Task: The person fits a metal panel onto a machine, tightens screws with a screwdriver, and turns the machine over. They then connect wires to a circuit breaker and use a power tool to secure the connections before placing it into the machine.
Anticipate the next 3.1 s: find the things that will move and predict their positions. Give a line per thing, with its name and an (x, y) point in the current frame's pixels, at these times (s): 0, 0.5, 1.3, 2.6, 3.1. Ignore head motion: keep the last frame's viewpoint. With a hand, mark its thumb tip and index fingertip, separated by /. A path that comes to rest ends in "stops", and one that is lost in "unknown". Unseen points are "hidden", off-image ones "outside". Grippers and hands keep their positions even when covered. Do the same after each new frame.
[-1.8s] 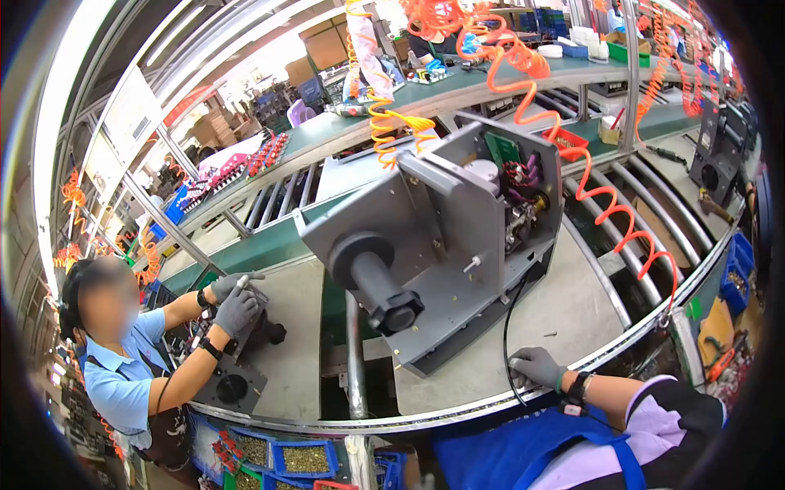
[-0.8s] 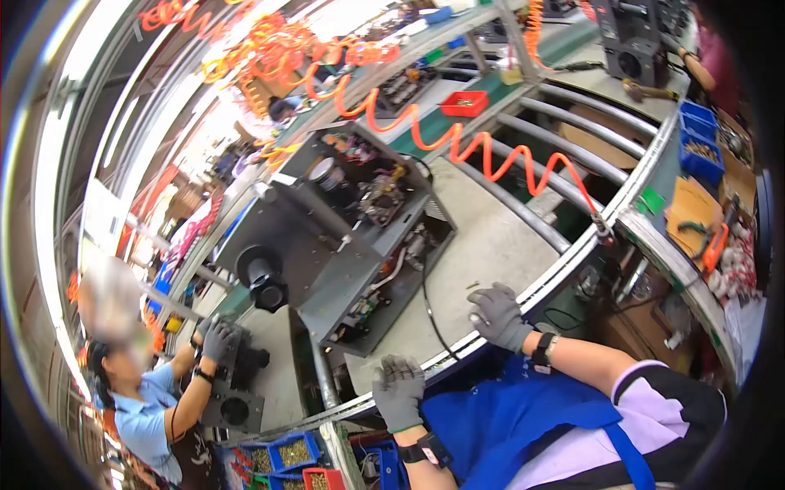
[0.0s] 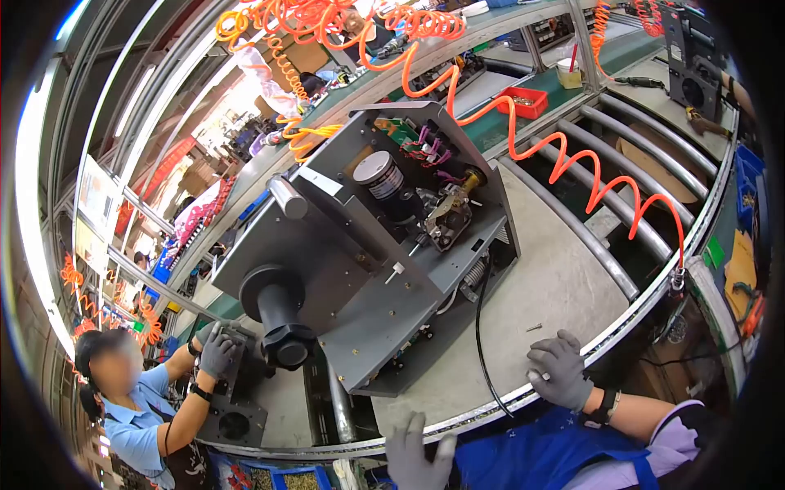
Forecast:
left hand: (446, 439)/(417, 416) (456, 420)/(397, 401) (503, 451)/(468, 398) (559, 435)/(536, 411) (541, 439)/(515, 403)
right hand: (534, 374)/(533, 356) (533, 373)/(539, 349) (486, 425)/(471, 416) (501, 435)/(474, 414) (507, 418)/(480, 408)

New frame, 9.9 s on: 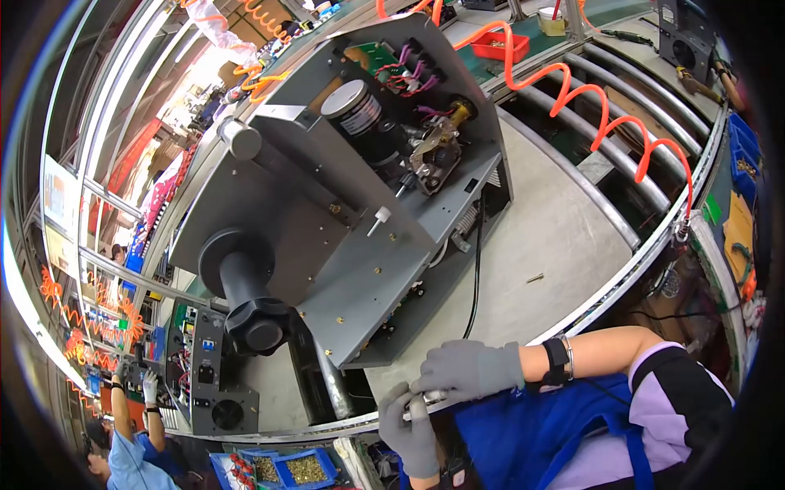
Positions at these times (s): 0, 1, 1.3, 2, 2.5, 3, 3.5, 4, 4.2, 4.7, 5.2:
black power cable: (475, 300) (396, 272) (395, 293) (381, 295) (394, 291) (431, 274) (424, 265) (427, 280) (419, 276) (414, 274) (419, 296)
left hand: (416, 401)/(409, 393) (317, 333)/(306, 324) (318, 342)/(307, 331) (295, 362)/(295, 345) (311, 326)/(302, 321) (349, 363)/(320, 355) (372, 353)/(344, 345) (382, 349)/(362, 343) (377, 351)/(356, 342) (374, 348)/(356, 340) (377, 352)/(359, 352)
right hand: (433, 393)/(416, 386) (374, 343)/(378, 334) (380, 347)/(372, 329) (374, 345)/(377, 335) (375, 353)/(373, 334) (389, 337)/(387, 326) (385, 334)/(388, 323) (386, 338)/(392, 332) (385, 339)/(393, 335) (384, 342)/(390, 335) (386, 368)/(387, 357)

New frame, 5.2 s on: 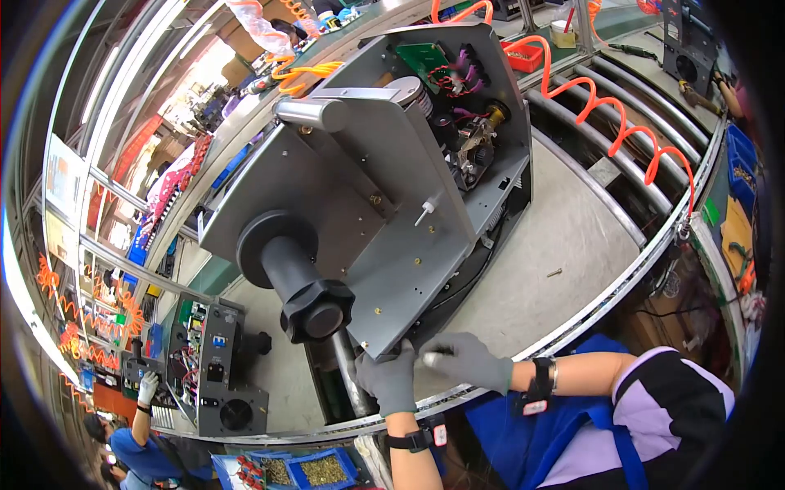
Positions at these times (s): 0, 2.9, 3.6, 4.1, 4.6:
black power cable: (472, 279) (531, 271) (531, 271) (507, 265) (504, 265)
green-handled needle-nose pliers: (738, 251) (738, 251) (508, 350) (481, 334) (466, 329)
gray open machine with spool holder: (380, 196) (393, 182) (421, 174) stops
left hand: (406, 345)/(387, 346) (420, 355)/(392, 367) (472, 389)/(433, 389) (447, 329)/(424, 329) (441, 327)/(425, 327)
right hand: (425, 358)/(422, 348) (748, 256)/(741, 253) (547, 365)/(504, 363) (499, 366)/(481, 354) (462, 354)/(472, 355)

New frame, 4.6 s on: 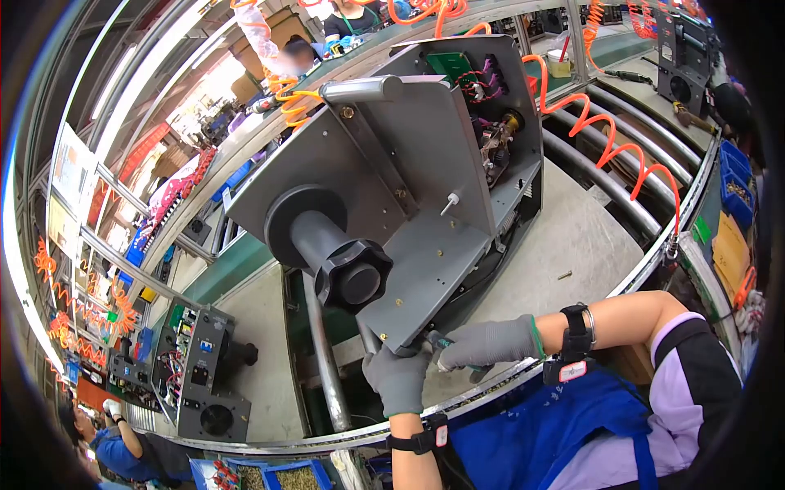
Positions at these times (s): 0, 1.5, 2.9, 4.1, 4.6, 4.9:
right hand: (437, 366)/(448, 370) (455, 378)/(452, 365) (445, 364)/(457, 364) (459, 383)/(469, 370) (455, 379)/(463, 365) (441, 360)/(464, 362)

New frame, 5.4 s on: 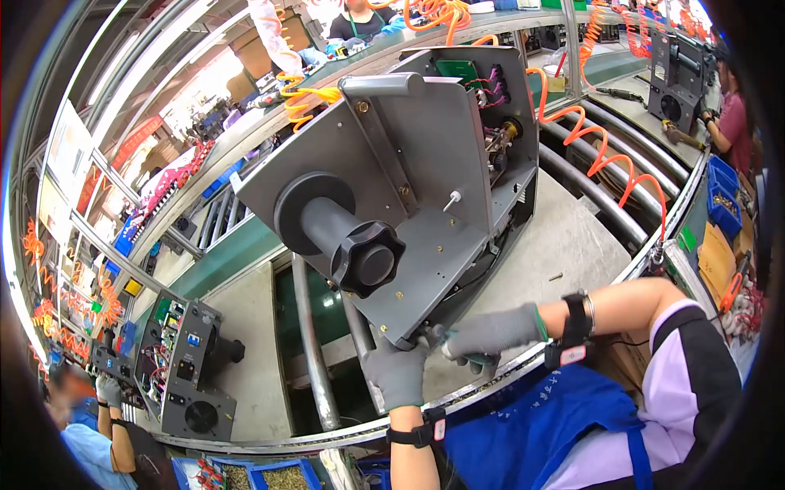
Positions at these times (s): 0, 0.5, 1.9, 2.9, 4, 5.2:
green-handled needle-nose pliers: (444, 334) (444, 340) (455, 350) (445, 339) (448, 340) (442, 333)
right hand: (445, 354)/(456, 359) (448, 362)/(462, 363) (456, 373)/(452, 354) (450, 359)/(470, 355) (453, 362)/(460, 362) (437, 346)/(453, 353)

